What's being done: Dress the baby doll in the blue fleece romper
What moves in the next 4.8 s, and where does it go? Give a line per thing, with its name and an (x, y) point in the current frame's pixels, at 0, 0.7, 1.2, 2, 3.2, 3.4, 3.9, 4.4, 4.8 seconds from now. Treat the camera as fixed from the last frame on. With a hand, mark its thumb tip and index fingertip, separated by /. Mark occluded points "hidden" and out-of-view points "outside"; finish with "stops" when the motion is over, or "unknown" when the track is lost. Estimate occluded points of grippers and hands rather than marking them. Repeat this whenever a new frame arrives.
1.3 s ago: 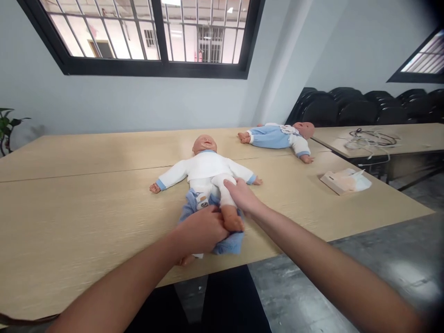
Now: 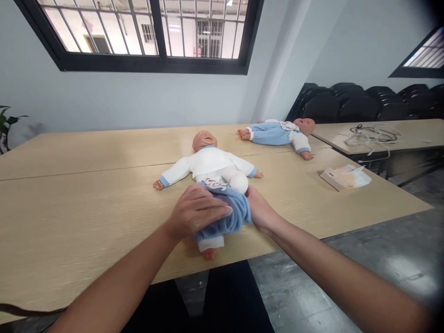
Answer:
blue fleece romper: (222, 215) (222, 208) (224, 200) (222, 185) (227, 195) (227, 198) (221, 196) (220, 193) (225, 195)
left hand: (218, 215)/(230, 215) (226, 217)/(229, 193) (235, 223)/(233, 202) (238, 238)/(244, 228) (212, 188)/(210, 183) (212, 188)/(208, 182) (196, 178)/(199, 185) (192, 179)/(189, 172) (202, 186)/(200, 186)
right hand: (225, 189)/(223, 180) (230, 192)/(219, 192) (240, 186)/(227, 189) (238, 163)/(237, 162) (255, 215)/(254, 195) (244, 242)/(248, 220) (238, 247)/(244, 230) (251, 240)/(255, 228) (254, 238)/(260, 230)

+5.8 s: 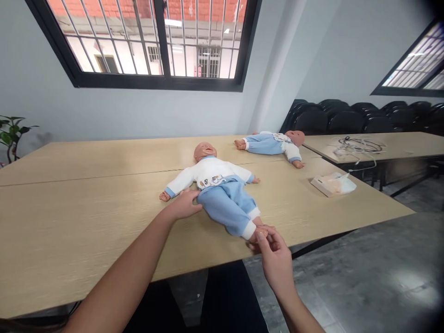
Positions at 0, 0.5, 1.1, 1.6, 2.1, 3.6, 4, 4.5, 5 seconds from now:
baby doll in white top: (213, 175) (214, 175) (214, 175) (214, 178) (214, 178) (213, 181) (215, 181) (216, 183) (217, 189)
blue fleece romper: (224, 200) (225, 198) (226, 199) (227, 199) (223, 201) (220, 204) (220, 204) (219, 206) (217, 210)
left hand: (205, 204)/(205, 200) (208, 196)/(208, 185) (209, 205)/(210, 203) (195, 190)/(197, 186) (202, 193)/(201, 193) (193, 246)/(191, 244) (272, 304)/(287, 291) (238, 259)/(248, 255) (200, 261)/(194, 251)
right hand: (258, 229)/(256, 229) (261, 229)/(258, 230) (262, 229)/(258, 230) (274, 246)/(273, 244) (240, 267)/(244, 259) (195, 279)/(200, 263) (263, 202)/(256, 203) (241, 204)/(237, 200) (253, 201)/(246, 199)

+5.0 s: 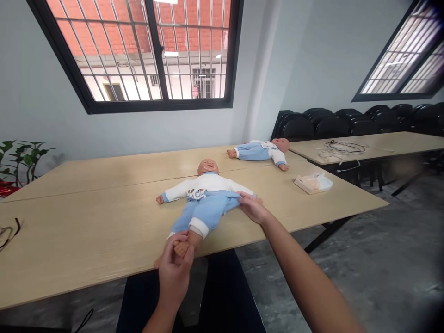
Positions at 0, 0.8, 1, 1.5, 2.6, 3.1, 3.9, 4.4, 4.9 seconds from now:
left hand: (190, 244)/(186, 238) (162, 234)/(164, 232) (159, 235)/(161, 233) (185, 255)/(182, 251) unknown
right hand: (235, 197)/(231, 198) (229, 209)/(224, 205) (232, 202)/(228, 201) (231, 184)/(228, 192) (232, 185)/(228, 192) (226, 223)/(224, 217) (227, 207)/(230, 209) (226, 210)/(224, 205) (234, 210)/(233, 207)

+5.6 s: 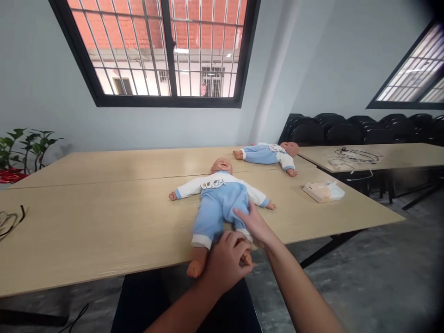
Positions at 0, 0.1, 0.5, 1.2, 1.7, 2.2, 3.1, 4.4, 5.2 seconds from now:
left hand: (253, 267)/(253, 250) (260, 281)/(260, 248) (200, 188)/(203, 184) (207, 188)/(205, 190) (205, 188)/(205, 189) (200, 183)/(200, 184) (200, 181)/(196, 185) stops
right hand: (237, 204)/(240, 197) (235, 206)/(241, 196) (238, 207)/(247, 193) (191, 183)/(188, 182) (194, 188)/(192, 187) (200, 174)/(195, 166) (208, 162)/(208, 157) unknown

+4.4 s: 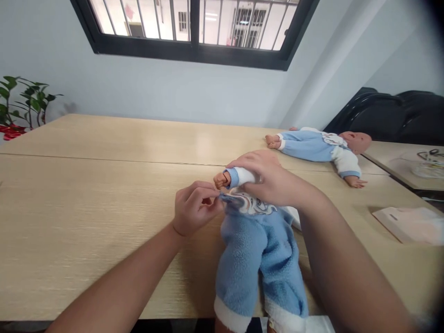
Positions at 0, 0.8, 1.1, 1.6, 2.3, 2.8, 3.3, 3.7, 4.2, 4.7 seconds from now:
baby doll in white top: hidden (256, 217) (255, 217) (255, 217) (262, 227) (261, 226) (258, 214) (253, 213) (257, 212) (259, 212)
blue fleece romper: (260, 248) (259, 258) (258, 258) (256, 255) (268, 268) (269, 267) (266, 255) (263, 255) (264, 245) (260, 249)
left hand: (217, 195)/(216, 195) (219, 194)/(213, 193) (215, 195)/(212, 194) (220, 204)/(209, 204) (243, 217)/(233, 225) (241, 231)/(232, 220) (230, 224)/(219, 227) (229, 229)/(214, 234) (207, 227)/(201, 230) (197, 195)/(187, 207)

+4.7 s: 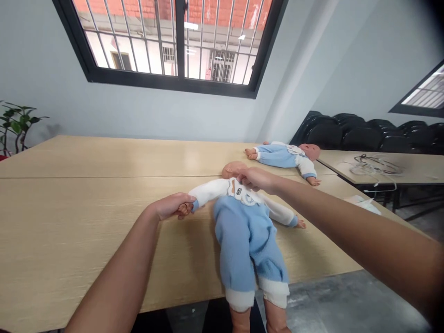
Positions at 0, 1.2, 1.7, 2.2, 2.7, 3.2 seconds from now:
baby doll in white top: (243, 205) (240, 213) (240, 214) (238, 213) (237, 209) (234, 210)
blue fleece romper: (248, 235) (247, 244) (244, 246) (246, 243) (243, 239) (240, 241)
left hand: (195, 198)/(187, 210) (263, 215)/(261, 210) (248, 206)/(253, 203) (257, 202)/(258, 196) (243, 196)/(253, 193) (250, 198)/(248, 200)
right hand: (232, 169)/(239, 182) (298, 210)/(314, 192) (277, 175)/(275, 168) (275, 182)/(278, 169) stops

